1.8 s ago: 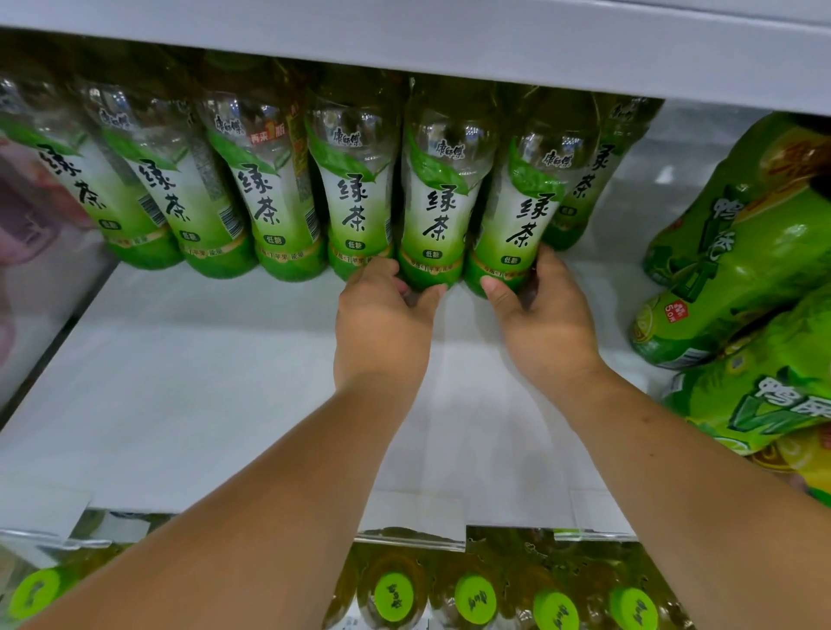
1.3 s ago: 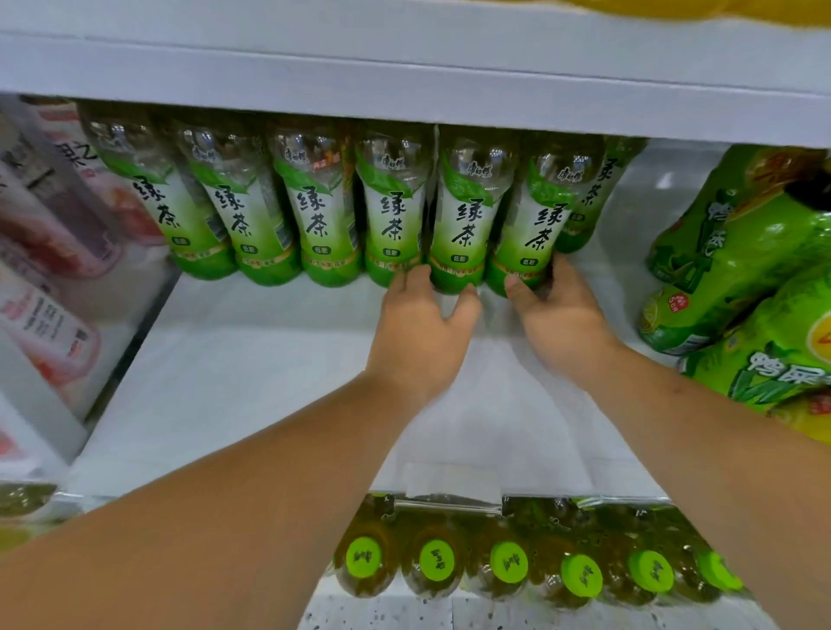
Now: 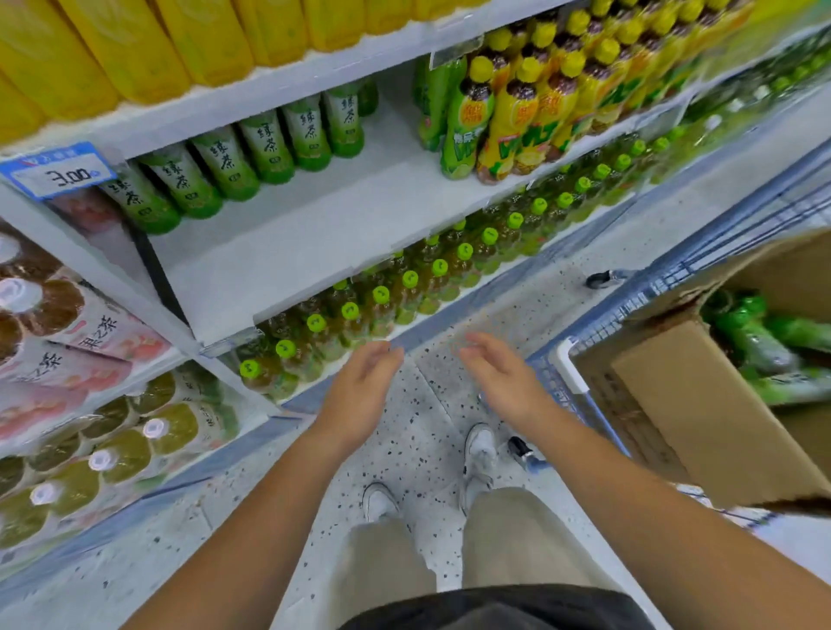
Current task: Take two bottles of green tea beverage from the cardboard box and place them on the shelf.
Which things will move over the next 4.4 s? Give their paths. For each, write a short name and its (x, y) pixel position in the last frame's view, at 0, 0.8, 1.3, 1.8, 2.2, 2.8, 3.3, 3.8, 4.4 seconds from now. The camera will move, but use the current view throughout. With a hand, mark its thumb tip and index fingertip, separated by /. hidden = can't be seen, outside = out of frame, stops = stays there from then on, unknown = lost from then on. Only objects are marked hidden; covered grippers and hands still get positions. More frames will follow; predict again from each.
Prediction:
green tea bottle: hidden hidden (773, 341) (773, 341) (773, 341) (789, 351) (758, 335) (754, 337) (742, 333)
green tea bottle: hidden (794, 388) (794, 388) (794, 388) (795, 387) (788, 389) (762, 393) (766, 390) (781, 387)
left hand: (400, 347)/(399, 340) (786, 355)/(728, 336) outside (780, 329)/(731, 318) (768, 326)/(766, 312) (756, 352)/(779, 329) (771, 355)/(744, 327) (779, 347)/(747, 346) (770, 351)/(727, 343)
right hand: (468, 348)/(468, 332) outside/(804, 388) outside (812, 396)/(791, 407) (776, 389)/(767, 402) (765, 377)/(759, 398) (764, 378)/(758, 387) (767, 370)/(747, 376) (772, 378)/(746, 382)

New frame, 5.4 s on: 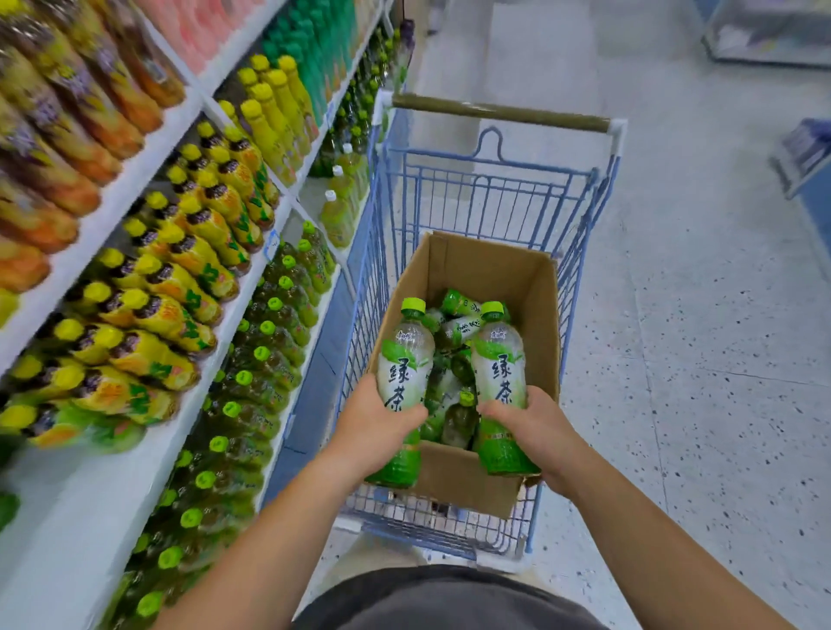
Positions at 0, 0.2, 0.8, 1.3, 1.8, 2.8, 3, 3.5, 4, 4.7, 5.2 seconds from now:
green tea bottle: (403, 390) (394, 429) outside outside outside outside outside outside outside outside outside
green tea bottle: (500, 387) (505, 402) (340, 563) outside (28, 625) (43, 481) (31, 475) outside outside outside outside
left hand: (422, 411)/(408, 398) (422, 443)/(396, 426) outside outside outside (51, 588)/outside (51, 591)/outside (45, 592)/outside (47, 591)/outside (38, 600)/outside outside
right hand: (472, 407)/(485, 400) (480, 431)/(485, 418) (324, 621)/(329, 564) outside outside/(52, 625) (81, 536)/(74, 498) (71, 524)/(69, 491) (31, 489)/(30, 461) (26, 479)/(17, 455) outside outside

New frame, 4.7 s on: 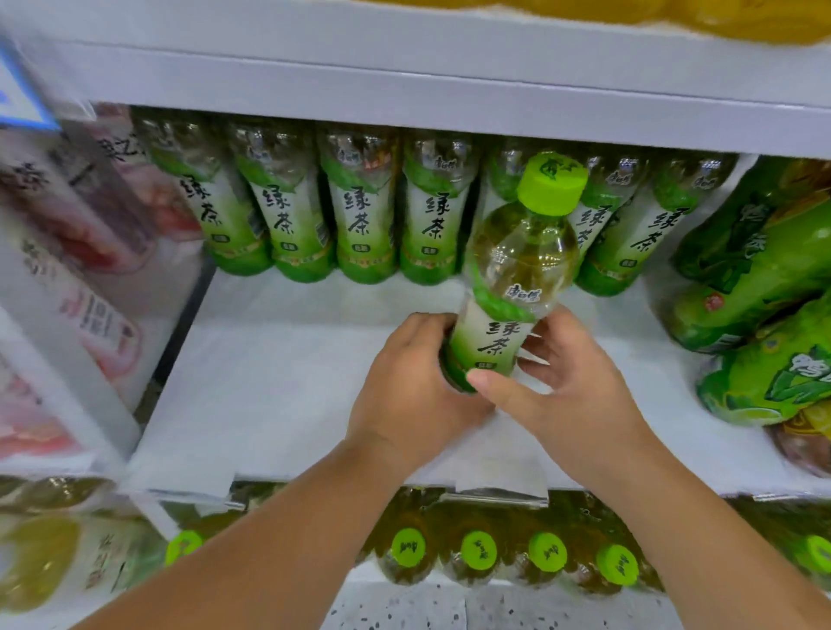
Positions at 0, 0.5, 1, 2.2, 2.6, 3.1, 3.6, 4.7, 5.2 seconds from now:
green tea bottle: (513, 279) (345, 268) (202, 231) (190, 254) stops
left hand: (502, 395)/(471, 334) (303, 418)/(285, 362) (247, 423)/(253, 384) (222, 413)/(223, 371) outside/(150, 528) unknown
right hand: (470, 379)/(499, 301) (337, 342)/(338, 306) (211, 292)/(230, 269) (309, 326)/(341, 322) (393, 607)/(439, 528) unknown

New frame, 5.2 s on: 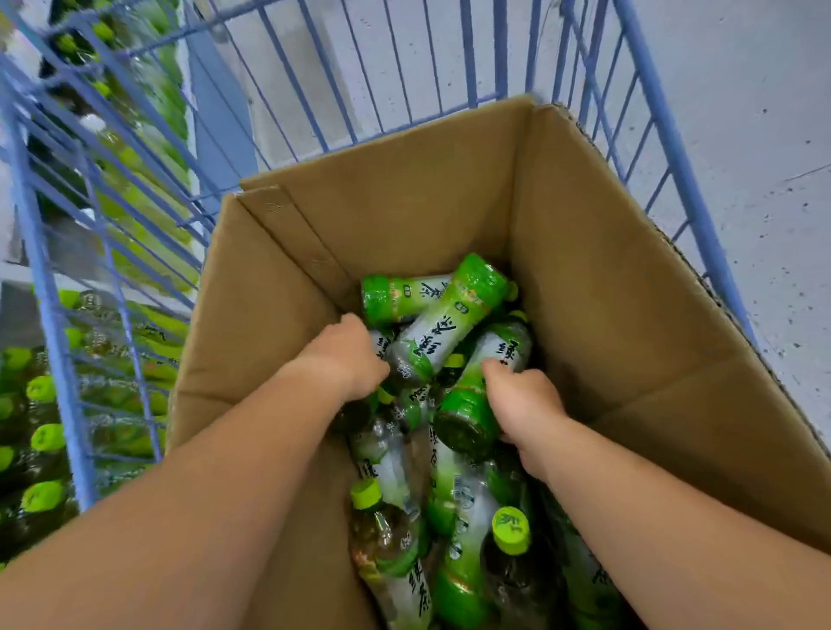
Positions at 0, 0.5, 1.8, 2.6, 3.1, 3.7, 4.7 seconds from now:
green tea bottle: (367, 370) (366, 373) (328, 556) hidden hidden hidden hidden
green tea bottle: (484, 383) (483, 384) (500, 464) hidden hidden hidden hidden
left hand: (384, 368)/(351, 338) (383, 410)/(348, 357) (409, 565)/(341, 501) unknown
right hand: (480, 355)/(488, 381) (456, 359)/(477, 375) (482, 465)/(485, 446) unknown

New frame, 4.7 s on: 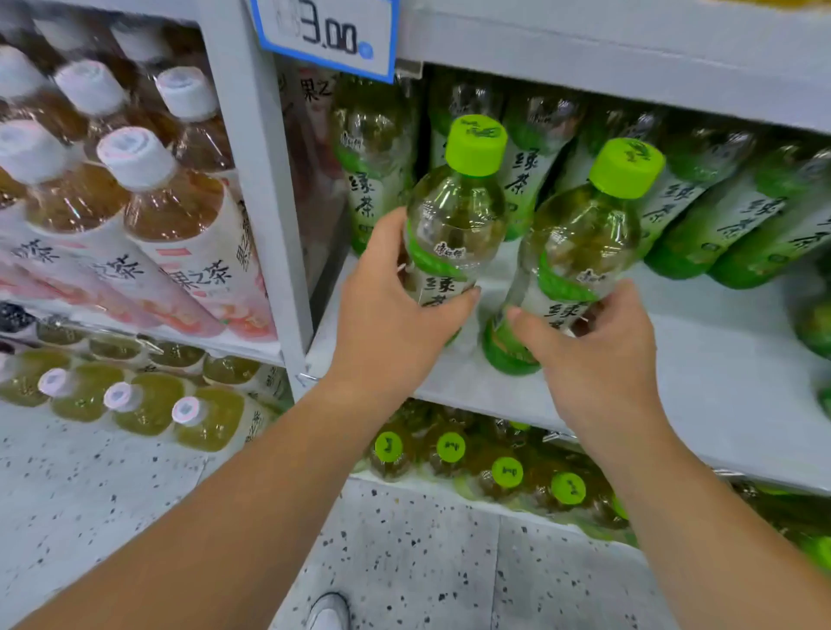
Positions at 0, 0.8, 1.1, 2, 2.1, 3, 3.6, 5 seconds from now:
green tea bottle: (449, 234) (447, 189) (454, 180) (457, 176) (457, 175) (441, 173) (441, 173) hidden
green tea bottle: (571, 260) (537, 207) (535, 192) (537, 186) (538, 186) (525, 194) (525, 194) hidden
left hand: (478, 291)/(437, 225) (453, 283)/(430, 260) (450, 268)/(430, 251) (440, 273)/(423, 259) (441, 273)/(424, 260) (451, 272)/(416, 245) (433, 423)/(424, 378) unknown
right hand: (505, 317)/(554, 280) (488, 299)/(519, 260) (489, 278)/(518, 240) (489, 275)/(519, 240) (489, 275)/(520, 242) (498, 279)/(514, 268) (603, 477)/(599, 430) unknown

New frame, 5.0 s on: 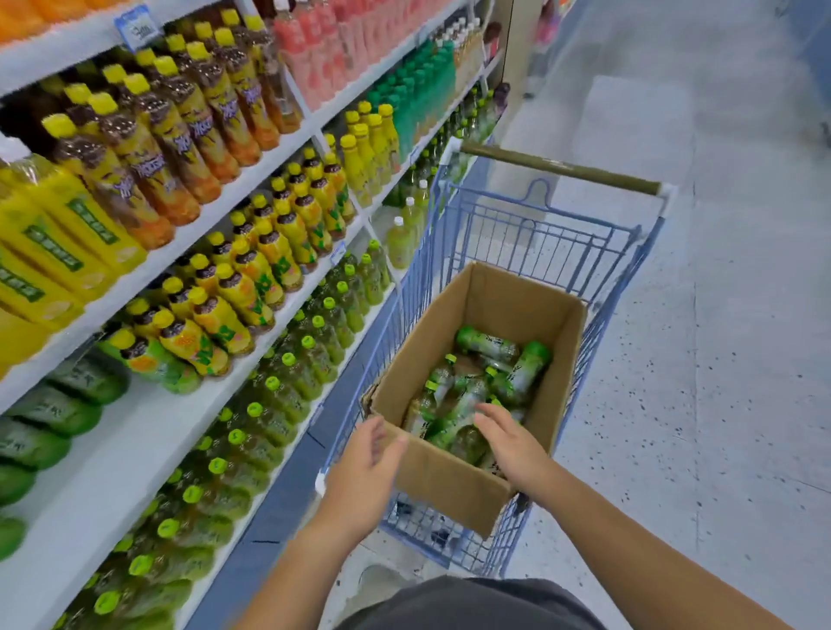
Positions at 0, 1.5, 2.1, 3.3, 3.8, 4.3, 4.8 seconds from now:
green tea bottle: hidden (436, 412) (453, 384) (447, 368) (423, 363) (255, 398) (48, 519)
green tea bottle: hidden (470, 435) (487, 404) (494, 384) (492, 369) (348, 364) (138, 448)
left hand: (404, 427)/(388, 407) (434, 428)/(425, 405) (465, 387)/(458, 366) (459, 380)/(457, 350) (442, 370)/(425, 346) (284, 405)/(257, 386) (83, 514)/(42, 505)
right hand: (478, 409)/(479, 399) (464, 418)/(479, 422) (473, 377)/(494, 384) (482, 382)/(483, 380) (471, 364)/(473, 360) (325, 384)/(335, 364) (119, 475)/(127, 444)

